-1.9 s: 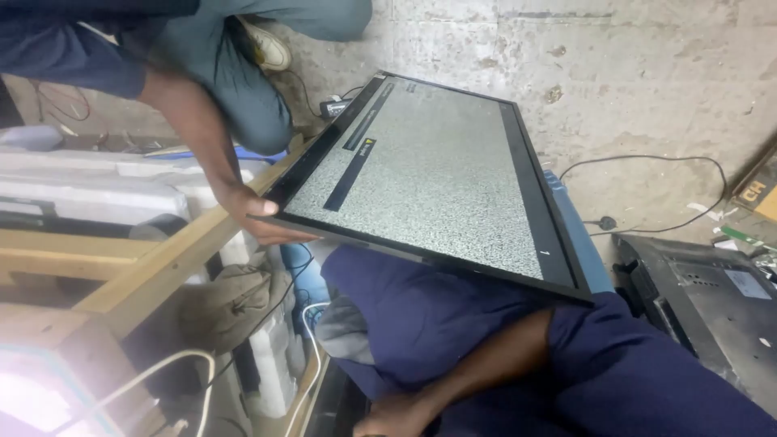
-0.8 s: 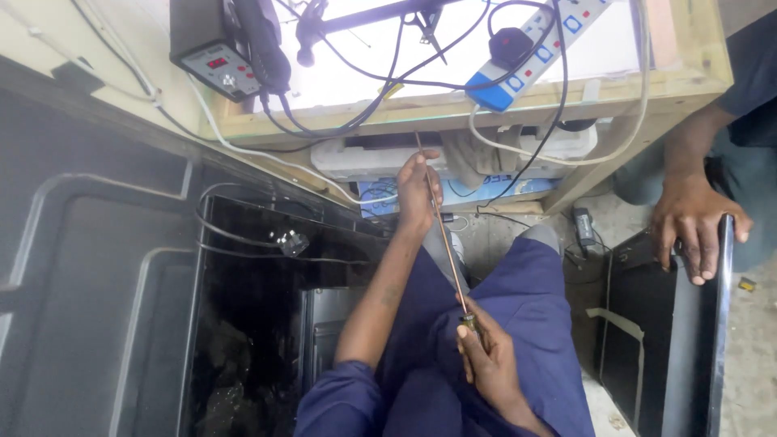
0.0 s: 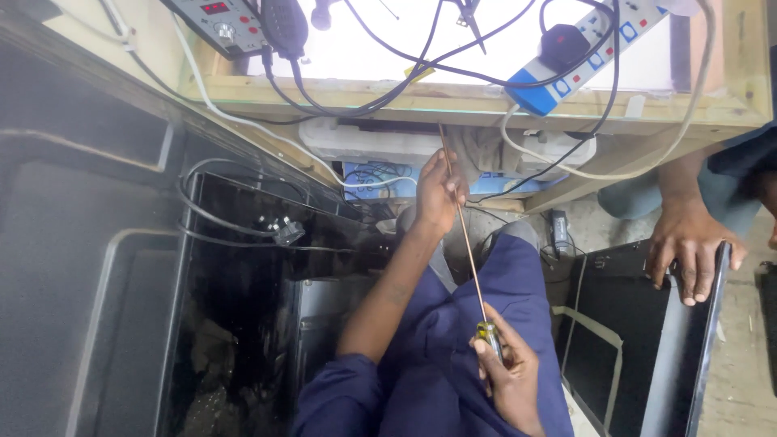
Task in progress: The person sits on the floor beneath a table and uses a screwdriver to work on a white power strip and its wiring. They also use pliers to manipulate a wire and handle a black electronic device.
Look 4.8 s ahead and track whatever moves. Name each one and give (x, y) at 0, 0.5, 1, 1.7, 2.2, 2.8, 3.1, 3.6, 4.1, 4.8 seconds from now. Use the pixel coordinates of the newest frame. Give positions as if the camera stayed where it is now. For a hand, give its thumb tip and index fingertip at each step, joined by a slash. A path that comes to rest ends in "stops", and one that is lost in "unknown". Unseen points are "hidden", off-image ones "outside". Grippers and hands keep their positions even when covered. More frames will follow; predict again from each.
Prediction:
left hand: (441, 154)/(454, 157) (442, 152)/(455, 154) (437, 148)/(449, 149) (436, 145)/(450, 147) (429, 130)/(446, 122) (430, 127)/(445, 122) stops
right hand: (482, 346)/(491, 307) (477, 343)/(488, 307) (495, 343)/(469, 323) (493, 350)/(472, 332) (503, 352)/(481, 338) (491, 350)/(484, 334) (497, 348)/(481, 339) (490, 348)/(485, 329) (498, 340)/(475, 332) (503, 350)/(485, 338)

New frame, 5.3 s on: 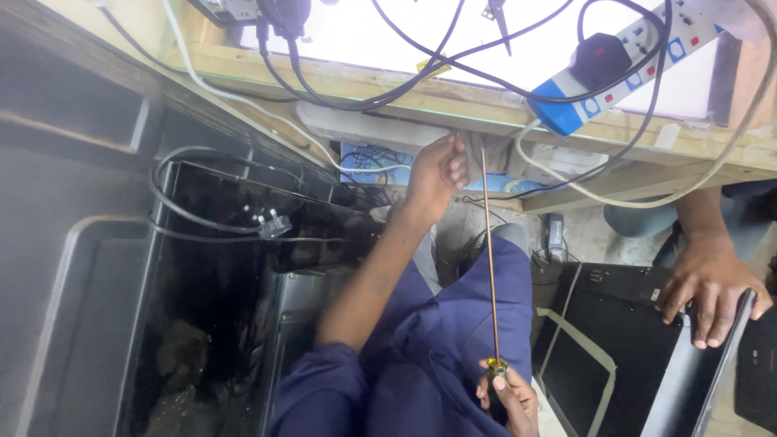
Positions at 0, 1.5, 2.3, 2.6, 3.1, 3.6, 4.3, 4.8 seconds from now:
long screwdriver with black and yellow handle: (492, 282) (412, 252) (411, 250) (411, 249) (413, 248) (399, 252) stops
left hand: (451, 141)/(457, 149) (388, 169)/(404, 179) (390, 168)/(407, 177) (390, 168)/(407, 177) (391, 166)/(407, 175) (385, 167)/(397, 176) (388, 165)/(401, 175) (384, 168)/(388, 175)
right hand: (500, 382)/(482, 365) (439, 327)/(413, 318) (435, 328)/(411, 317) (435, 327)/(412, 316) (428, 330)/(417, 311) (427, 324)/(402, 334) (421, 320)/(400, 335) (428, 323)/(402, 321)

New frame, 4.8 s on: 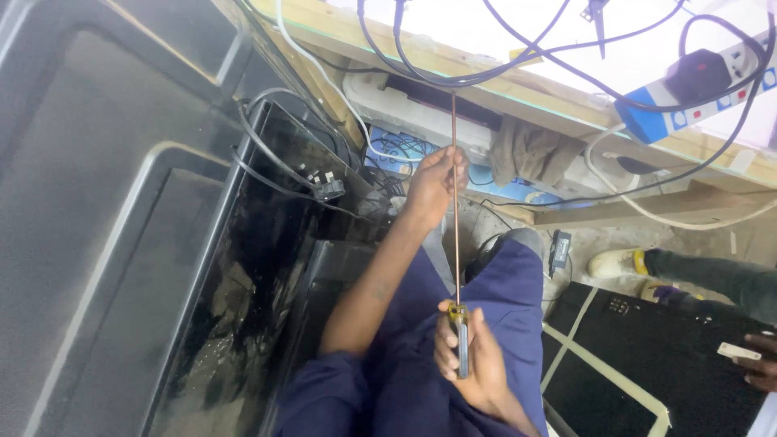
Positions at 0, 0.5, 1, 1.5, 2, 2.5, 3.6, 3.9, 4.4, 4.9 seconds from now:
long screwdriver with black and yellow handle: (456, 238) (454, 237) (458, 252) (527, 246) outside outside outside stops
left hand: (454, 152)/(457, 161) (454, 152)/(459, 155) (453, 166)/(462, 152) (455, 189)/(464, 187) (474, 273)/(489, 272) (439, 277)/(452, 275) (427, 270)/(441, 265) (415, 196)/(414, 190) (375, 114)/(367, 108) (445, 150)/(453, 172)
right hand: (468, 313)/(441, 306) (444, 317)/(434, 309) (458, 332)/(444, 324) (503, 336)/(500, 321) (712, 356)/(744, 337) outside outside (557, 230)/(576, 209) (478, 300)/(472, 289) (462, 237)/(490, 224)

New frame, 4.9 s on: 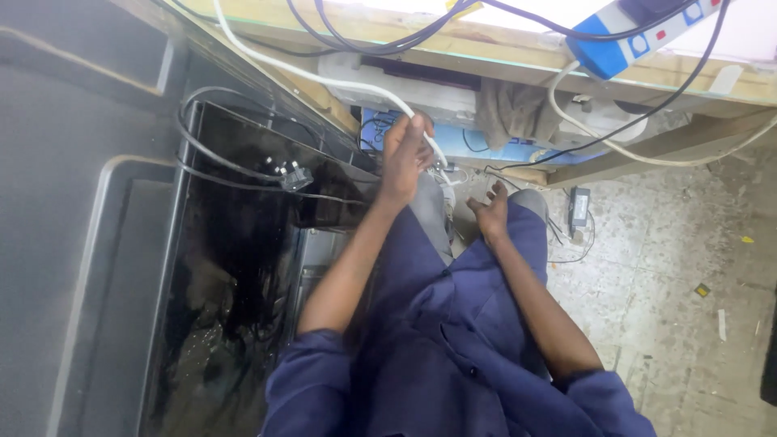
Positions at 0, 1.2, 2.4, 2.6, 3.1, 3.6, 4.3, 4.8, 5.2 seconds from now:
white power strip: hidden (503, 267) (468, 163) (471, 153) (465, 113) (459, 89) (459, 89) (461, 80) (463, 74)
left hand: (416, 114)/(431, 135) (513, 238)/(503, 255) (408, 137)/(410, 142) (403, 128)/(399, 125) (380, 87)/(378, 72) (362, 72)/(370, 47) (361, 77)/(362, 59) (362, 54)/(351, 52) (359, 52)/(342, 45)
right hand: (467, 199)/(495, 181) (487, 205)/(482, 205) (511, 182)/(532, 168) (529, 161)/(546, 153) (509, 143)/(550, 114) (511, 113)/(549, 87) (509, 110)/(555, 82) (513, 97)/(557, 78) (520, 100)/(565, 82)

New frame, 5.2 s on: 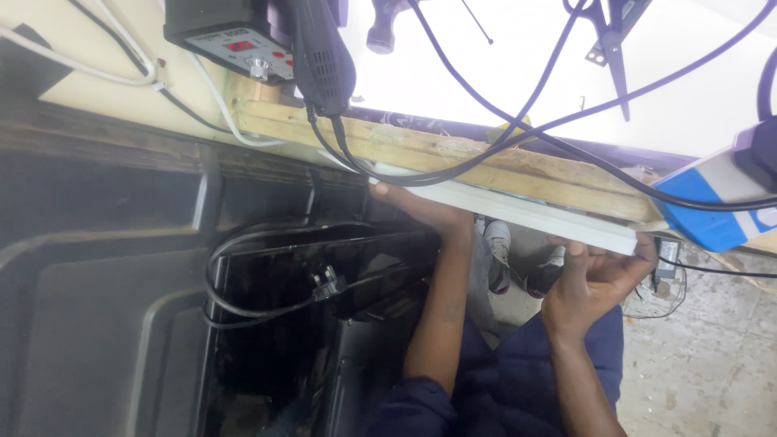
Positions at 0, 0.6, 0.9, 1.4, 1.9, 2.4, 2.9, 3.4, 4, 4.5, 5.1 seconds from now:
white power strip: (504, 209) (506, 210) (512, 207) (503, 194) (498, 188) (490, 181) (490, 187) (486, 183) (501, 177) (504, 177) (500, 191)
left hand: (385, 194)/(369, 160) (390, 173)/(367, 154) (391, 176)/(368, 155) (385, 169)/(367, 161) (527, 195)/(521, 189) (526, 191)/(514, 180) (527, 190)/(516, 181) (520, 185)/(509, 177) (534, 184)/(509, 161) (459, 177)/(454, 171) (450, 184)/(450, 187)
right hand: (574, 240)/(633, 227) (572, 234)/(590, 229) (580, 236)/(595, 236) (575, 228)/(585, 219) (580, 236)/(605, 210) (641, 205)/(623, 196) (671, 213)/(655, 213) (743, 239)/(715, 239) (617, 217)/(582, 206) (628, 212)/(591, 194) (620, 212)/(591, 200)

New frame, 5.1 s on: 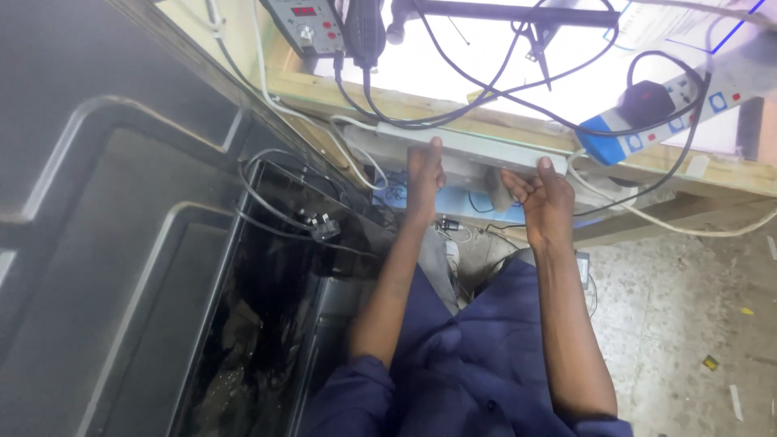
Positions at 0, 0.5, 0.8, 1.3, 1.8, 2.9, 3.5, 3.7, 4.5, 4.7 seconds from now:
left hand: (438, 136)/(435, 149) (441, 138)/(436, 150) (443, 137)/(437, 150) (443, 139)/(436, 147) (419, 132)/(423, 147) (395, 127)/(402, 147) stops
right hand: (552, 158)/(533, 161) (551, 162)/(530, 163) (550, 162)/(530, 166) (544, 162)/(525, 168) (545, 161)/(521, 168) (547, 161)/(521, 169) (546, 163)/(521, 170) (544, 164)/(521, 173) (549, 163)/(530, 169) (547, 165)/(527, 172)

